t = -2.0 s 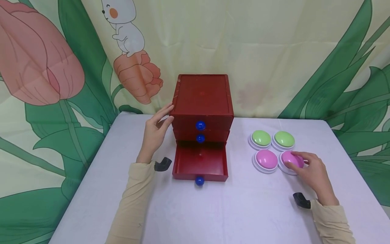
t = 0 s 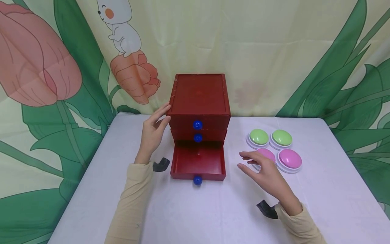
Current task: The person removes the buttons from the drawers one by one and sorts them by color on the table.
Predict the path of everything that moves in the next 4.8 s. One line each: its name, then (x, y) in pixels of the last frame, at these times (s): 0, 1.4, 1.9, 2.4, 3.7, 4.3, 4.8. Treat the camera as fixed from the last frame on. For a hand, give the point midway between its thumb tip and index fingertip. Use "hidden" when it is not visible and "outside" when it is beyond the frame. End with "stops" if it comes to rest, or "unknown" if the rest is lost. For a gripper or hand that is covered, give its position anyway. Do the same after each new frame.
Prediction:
right hand: (241, 161) (215, 177) (210, 184) (205, 187) (199, 188) (199, 186) (199, 183)

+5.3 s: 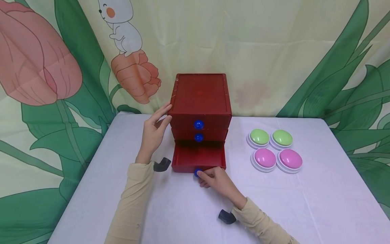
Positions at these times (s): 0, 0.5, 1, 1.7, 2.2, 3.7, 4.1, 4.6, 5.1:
red drawer with blue knob: (199, 158) (199, 158) (199, 156) (199, 154) (199, 153) (199, 147) stops
right hand: (199, 179) (199, 179) (199, 176) (199, 171) (199, 167) (200, 157) (200, 154) stops

